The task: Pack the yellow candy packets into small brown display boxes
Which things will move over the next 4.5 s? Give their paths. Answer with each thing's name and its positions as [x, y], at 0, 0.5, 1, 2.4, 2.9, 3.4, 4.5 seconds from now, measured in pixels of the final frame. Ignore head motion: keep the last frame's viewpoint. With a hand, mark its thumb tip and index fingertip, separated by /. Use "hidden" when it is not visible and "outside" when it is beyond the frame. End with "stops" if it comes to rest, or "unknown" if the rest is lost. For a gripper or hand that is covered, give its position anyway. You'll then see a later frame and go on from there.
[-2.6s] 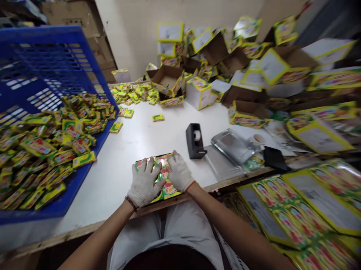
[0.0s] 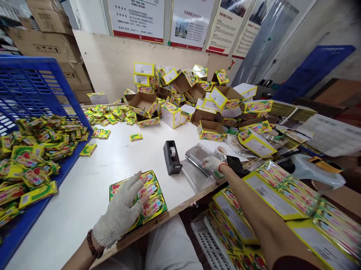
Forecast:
clear plastic lid: hidden [203, 157] hidden [137, 194] [137, 194] [139, 198] [139, 198]
black smartphone: [236, 165] [236, 165] [236, 165] hidden hidden [227, 164] [227, 164]
left hand: [143, 193]/[146, 177] [147, 212]/[155, 197] [147, 213]/[154, 197] [118, 178]/[119, 181] [118, 178]/[118, 180] [118, 176]/[121, 178] [113, 184]/[115, 183]

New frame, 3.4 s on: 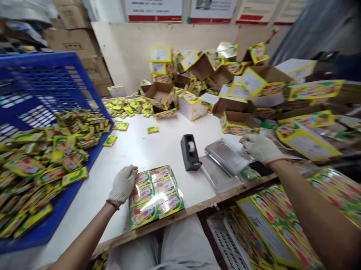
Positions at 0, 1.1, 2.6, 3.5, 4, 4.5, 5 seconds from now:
left hand: [135, 170]/[137, 171] [130, 177]/[132, 176] [178, 194]/[173, 173] [180, 195]/[173, 173] [180, 196]/[173, 172] [172, 186]/[173, 173] [150, 227]/[163, 212]
right hand: [233, 139]/[237, 146] [167, 168]/[165, 168] [185, 194]/[185, 192] [197, 172]/[197, 176] [182, 186]/[187, 186] [175, 189]/[180, 186] [202, 161]/[202, 165]

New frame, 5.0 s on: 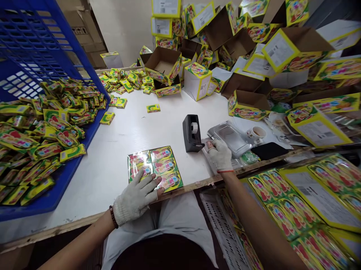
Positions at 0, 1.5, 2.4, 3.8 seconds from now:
filled candy display box: [154, 171] [154, 152] [153, 151] [156, 147]
clear plastic lid: [154, 170] [153, 150] [153, 149] [156, 145]
left hand: [150, 201]/[163, 190] [153, 178]/[163, 168] [135, 164]/[139, 160] [149, 169]/[153, 167]
right hand: [206, 144]/[205, 147] [165, 171]/[168, 178] [165, 145]/[167, 134] [196, 156]/[197, 161]

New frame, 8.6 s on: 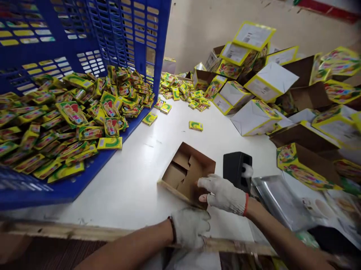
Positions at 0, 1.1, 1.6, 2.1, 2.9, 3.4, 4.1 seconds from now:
empty brown display box: [188, 175] [199, 196] [215, 221] [191, 231] [187, 249] [182, 229] [191, 208]
left hand: [208, 247]/[201, 240] [182, 195]/[182, 191] unknown
right hand: [198, 194]/[196, 188] [204, 191]/[194, 184] [273, 226]/[239, 209] [231, 213]/[235, 183] [190, 234]/[189, 190] [212, 265]/[213, 260] [184, 206]/[182, 203]

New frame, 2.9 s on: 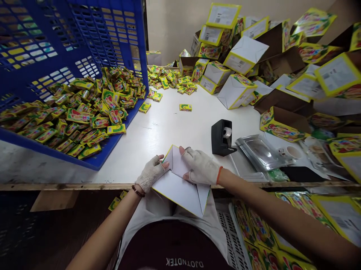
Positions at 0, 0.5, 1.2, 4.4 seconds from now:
empty brown display box: [182, 181] [175, 164] [184, 161] [194, 163]
right hand: [183, 172]/[180, 147] [194, 178]/[195, 177] [181, 164]/[179, 163] [185, 175]/[180, 168]

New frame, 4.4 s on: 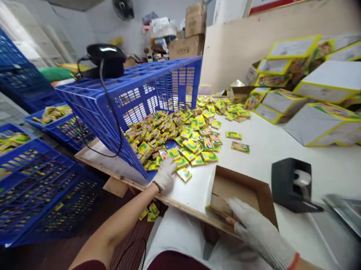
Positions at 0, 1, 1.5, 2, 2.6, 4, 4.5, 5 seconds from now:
stack of yellow candy packets: hidden [186, 187] [179, 193] [179, 191] [186, 180] [188, 184] [181, 191] [181, 188]
yellow candy packet: hidden hidden hidden hidden hidden [186, 154] [183, 163] [181, 175]
left hand: [174, 173]/[178, 166] [171, 168]/[170, 167] [178, 182]/[180, 184] [180, 177]/[177, 181] [183, 168]/[181, 168] unknown
right hand: [227, 213]/[221, 202] [189, 184]/[187, 183] [187, 190]/[180, 181] [184, 196]/[180, 184] [186, 174]/[189, 173] [187, 173]/[191, 174] [182, 202]/[180, 181] [178, 200]/[182, 170]

